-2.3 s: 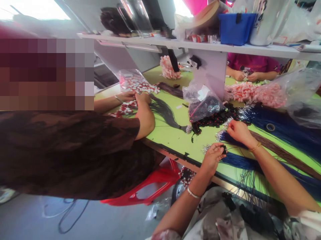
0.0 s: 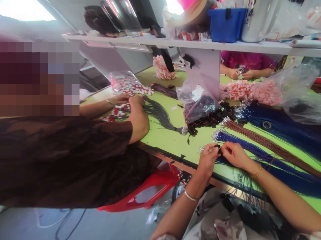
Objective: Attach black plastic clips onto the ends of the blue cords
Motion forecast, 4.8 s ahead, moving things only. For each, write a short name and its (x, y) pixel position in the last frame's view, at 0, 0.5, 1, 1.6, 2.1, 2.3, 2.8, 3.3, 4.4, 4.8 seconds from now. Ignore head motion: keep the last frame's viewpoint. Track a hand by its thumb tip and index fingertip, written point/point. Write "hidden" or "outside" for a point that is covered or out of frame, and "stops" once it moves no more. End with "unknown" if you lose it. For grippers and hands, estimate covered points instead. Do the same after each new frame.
small black plastic clip: (219, 149) (225, 149) (226, 148) (224, 145) (225, 144) (224, 144) (224, 144) (224, 146) hidden hidden
left hand: (220, 148)/(217, 146) (227, 148)/(224, 145) (226, 146)/(225, 144) (225, 143)/(223, 141) (224, 143)/(223, 141) (224, 143)/(223, 141) (224, 144)/(223, 140) (226, 145)/(224, 142) (207, 143)/(209, 140) (198, 133)/(199, 131)
right hand: (222, 150)/(223, 155) (237, 130)/(238, 131) (240, 129)/(240, 129) (234, 123)/(235, 126) (227, 127)/(227, 128) (229, 139)/(230, 141) (228, 146)/(229, 147) (228, 146)/(228, 148) (228, 152)/(227, 155) (227, 148)/(227, 151)

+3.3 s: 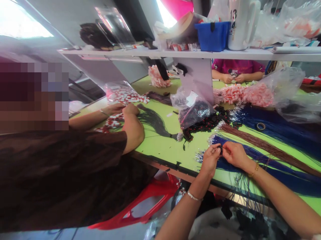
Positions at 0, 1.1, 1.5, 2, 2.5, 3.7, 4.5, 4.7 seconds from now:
left hand: (222, 149)/(220, 146) (203, 149)/(205, 145) (194, 138)/(195, 137) (208, 147)/(209, 142) (212, 151)/(214, 145) (215, 149)/(213, 146) (214, 148)/(213, 144) (214, 148)/(214, 144)
right hand: (224, 150)/(225, 152) (225, 156)/(225, 159) (224, 152)/(224, 155) (215, 150)/(217, 152) (220, 154)/(221, 158) (231, 140)/(231, 142) (219, 147)/(220, 149) (221, 150)/(222, 152)

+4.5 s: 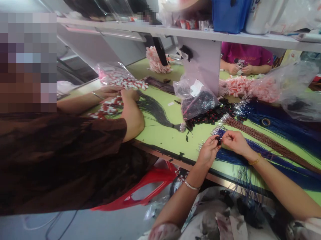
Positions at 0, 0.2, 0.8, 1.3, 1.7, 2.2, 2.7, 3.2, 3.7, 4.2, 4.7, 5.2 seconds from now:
left hand: (219, 141)/(218, 137) (219, 141)/(218, 137) (219, 142)/(218, 137) (222, 144)/(220, 140) (222, 144)/(220, 140) (221, 143)/(220, 140) (221, 143)/(220, 140) (222, 143)/(221, 139) (222, 144)/(221, 140) (224, 145)/(222, 141) (263, 229)/(278, 235) (193, 128)/(195, 125)
right hand: (224, 140)/(225, 143) (225, 143)/(227, 146) (225, 144)/(227, 148) (225, 144)/(228, 149) (225, 146)/(227, 150) (224, 127)/(223, 127) (223, 124)/(223, 125) (228, 144)/(229, 147) (228, 145)/(229, 148) (228, 146)/(228, 150) (225, 154)/(225, 156) (221, 157)/(221, 160)

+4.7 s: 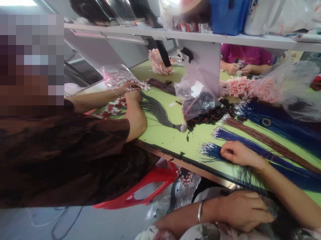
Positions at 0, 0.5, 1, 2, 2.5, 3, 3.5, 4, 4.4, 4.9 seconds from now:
small black plastic clip: hidden hidden hidden hidden (205, 139) (214, 143) (216, 146) (214, 144) (214, 144) (216, 141)
left hand: (262, 229)/(276, 235) (193, 128)/(195, 125) (189, 132)/(195, 126) (192, 147)/(194, 147) (205, 140)/(204, 134) (214, 145)/(213, 139) (217, 146)/(213, 142) (215, 146)/(212, 143) (215, 145)/(212, 141) (216, 142)/(213, 137)
right hand: (225, 154)/(224, 156) (221, 157)/(221, 160) (223, 155)/(224, 156) (211, 133)/(214, 135) (215, 142)/(216, 144) (220, 146)/(222, 149) (220, 147)/(222, 151) (221, 141)/(221, 145) (229, 129)/(230, 131) (222, 140)/(223, 142)

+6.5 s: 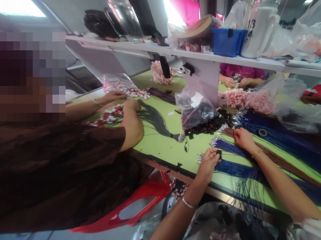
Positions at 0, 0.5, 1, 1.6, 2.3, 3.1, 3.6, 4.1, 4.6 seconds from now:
small black plastic clip: hidden hidden hidden hidden hidden hidden (197, 140) (194, 145) (204, 151)
left hand: (221, 154)/(218, 151) (221, 154)/(218, 151) (221, 154)/(218, 149) (222, 156)/(220, 151) (254, 216)/(264, 215) (194, 138)/(196, 137) (196, 138)/(196, 135) (192, 143)/(193, 139) (204, 150)/(205, 144)
right hand: (236, 135)/(236, 136) (230, 132)/(231, 133) (227, 153)/(228, 155) (227, 156)/(227, 158) (232, 148)/(232, 152) (222, 165)/(223, 164) (222, 164)/(223, 167) (221, 163)/(223, 166) (211, 151)/(213, 154)

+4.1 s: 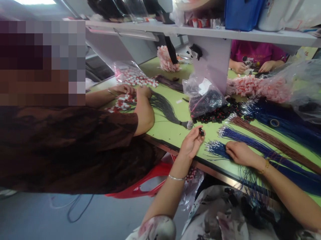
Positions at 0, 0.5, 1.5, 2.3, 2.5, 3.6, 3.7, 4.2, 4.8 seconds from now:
small black plastic clip: (202, 132) (212, 138) (218, 143) (221, 144) (221, 141) (227, 143) stops
left hand: (200, 130)/(201, 127) (212, 137)/(212, 132) (221, 143)/(219, 139) (222, 143)/(221, 140) (222, 141)/(221, 137) (229, 144)/(226, 140) (229, 143)/(226, 140) (231, 141)/(229, 138) (231, 141)/(229, 138)
right hand: (228, 151)/(230, 154) (219, 139)/(220, 142) (222, 147)/(223, 150) (236, 128)/(236, 129) (231, 129)/(231, 131) (231, 144)/(233, 148) (231, 144)/(233, 148) (242, 127)/(242, 128) (246, 123)/(246, 124)

